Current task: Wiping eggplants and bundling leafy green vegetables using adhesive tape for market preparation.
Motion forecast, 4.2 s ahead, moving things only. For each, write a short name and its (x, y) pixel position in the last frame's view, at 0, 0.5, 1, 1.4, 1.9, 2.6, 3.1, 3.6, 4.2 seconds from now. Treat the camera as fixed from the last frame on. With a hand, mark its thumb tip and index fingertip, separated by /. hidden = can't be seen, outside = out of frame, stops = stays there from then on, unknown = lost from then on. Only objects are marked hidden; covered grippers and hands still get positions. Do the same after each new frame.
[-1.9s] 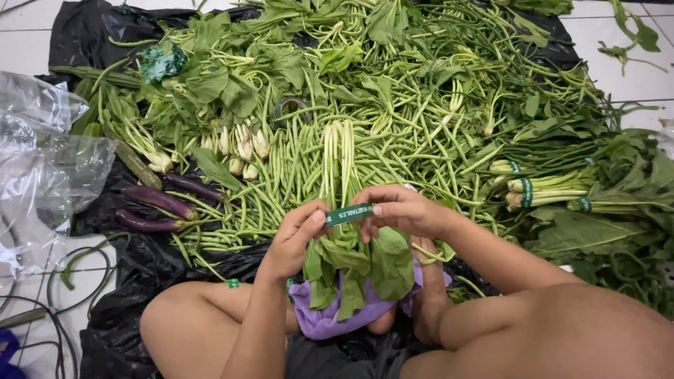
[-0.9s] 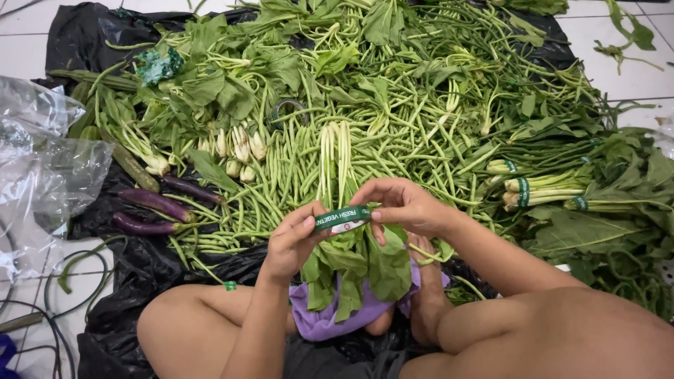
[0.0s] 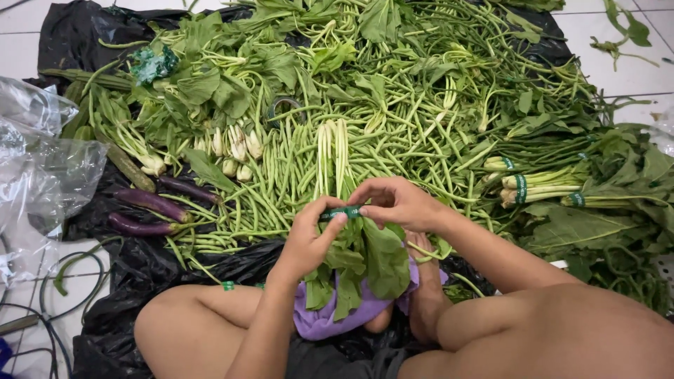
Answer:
green printed tape roll: (341, 214) (349, 221) (353, 224) (354, 224) (360, 230) (358, 234) (359, 240) (358, 237) (363, 229)
left hand: (342, 215)/(347, 207) (329, 224)/(337, 223) (330, 218)/(343, 224) (360, 228)/(353, 237) (350, 226)/(353, 243) (348, 234)/(352, 249) (347, 247)/(349, 261) (346, 241)/(353, 256) (346, 226)/(331, 252)
right hand: (365, 214)/(352, 204) (375, 212)/(363, 214) (372, 225)/(357, 205) (365, 235)/(355, 213) (367, 236)/(359, 214) (367, 239)/(358, 219) (362, 249)/(353, 232) (364, 243)/(356, 225) (381, 222)/(367, 220)

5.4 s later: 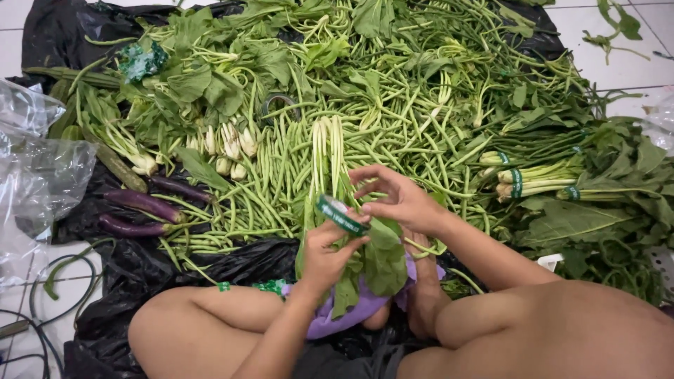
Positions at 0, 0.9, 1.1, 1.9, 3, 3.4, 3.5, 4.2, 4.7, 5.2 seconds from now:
green printed tape roll: (343, 216) (334, 209) (339, 211) (351, 230) (357, 244) stops
left hand: (372, 240)/(369, 223) (357, 224)/(354, 216) (309, 220)/(318, 225) (328, 231)/(347, 228) (344, 249)/(355, 262) (346, 255)/(354, 265) (345, 249)/(354, 265) (347, 248)/(354, 265) (350, 257)/(350, 265) (347, 254)/(351, 265)
right hand: (363, 211)/(350, 176) (365, 218)/(355, 214) (368, 217)/(358, 217) (376, 233)/(361, 229) (374, 235)/(360, 241) stops

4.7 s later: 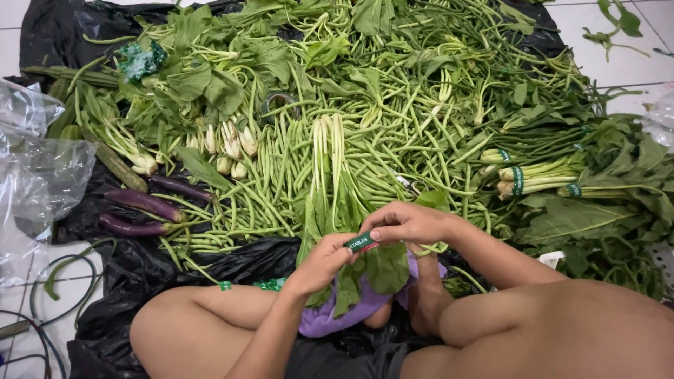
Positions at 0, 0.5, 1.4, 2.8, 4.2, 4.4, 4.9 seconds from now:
green printed tape roll: (360, 244) (361, 244) (363, 247) (362, 249) (344, 222) (338, 223) (338, 219)
left hand: (350, 257)/(350, 265) (347, 254)/(351, 265) (349, 257)/(353, 269) (346, 257)/(360, 271) (363, 243)/(358, 226) (363, 244)/(357, 227) (360, 238)/(354, 223)
right hand: (372, 235)/(363, 246) (373, 235)/(362, 245) (372, 240)/(364, 250) (374, 239)/(365, 248) (357, 222)/(355, 221) (351, 226)/(356, 223) (353, 217)/(354, 216)

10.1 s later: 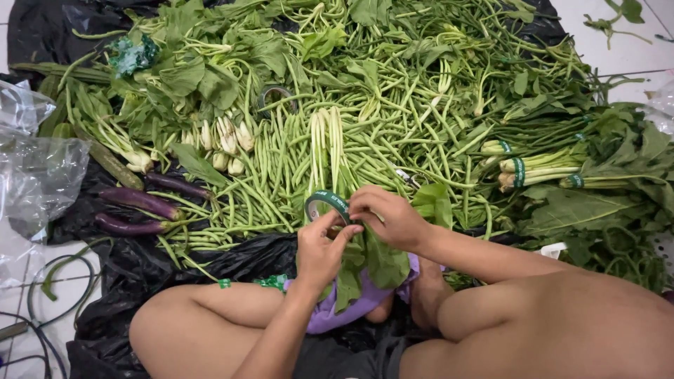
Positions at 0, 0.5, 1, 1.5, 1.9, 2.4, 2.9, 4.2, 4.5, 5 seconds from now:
green printed tape roll: (327, 210) (330, 208) (334, 208) (333, 203) (329, 201) (336, 201) (328, 210) (338, 217) (345, 220) (345, 218)
left hand: (362, 226)/(354, 211) (364, 227)/(353, 211) (361, 229)/(352, 212) (351, 222)/(353, 212) (346, 219)/(345, 203) (356, 223)/(352, 204) (357, 226)/(345, 204) (365, 236)/(354, 210) stops
right hand: (354, 208)/(345, 206) (354, 205)/(352, 202) (364, 196)/(350, 199) (363, 198)/(346, 181) (363, 203)/(338, 185) (362, 209)/(338, 179) (351, 211)/(344, 204) (359, 217)/(359, 216) (361, 221)/(361, 219) (363, 210)/(357, 210)

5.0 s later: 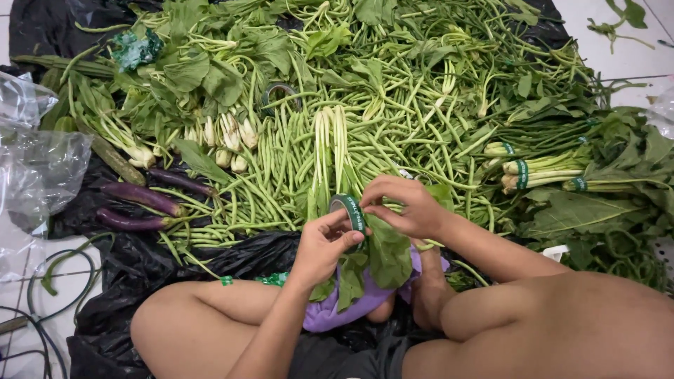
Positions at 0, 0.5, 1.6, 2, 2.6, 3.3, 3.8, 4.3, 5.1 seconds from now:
green printed tape roll: (348, 215) (336, 202) (335, 209) (334, 207) (335, 202) (333, 204) (338, 203) stops
left hand: (366, 236)/(361, 208) (365, 229)/(356, 209) (367, 227)/(353, 208) (366, 226)/(353, 203) stops
right hand: (365, 207)/(359, 206) (362, 212)/(350, 194) (362, 220)/(332, 212) (362, 213)/(335, 213) (360, 205)/(348, 189) (352, 205)/(352, 200) (358, 205)/(361, 207) (357, 206)/(353, 202) (354, 207)/(358, 209)

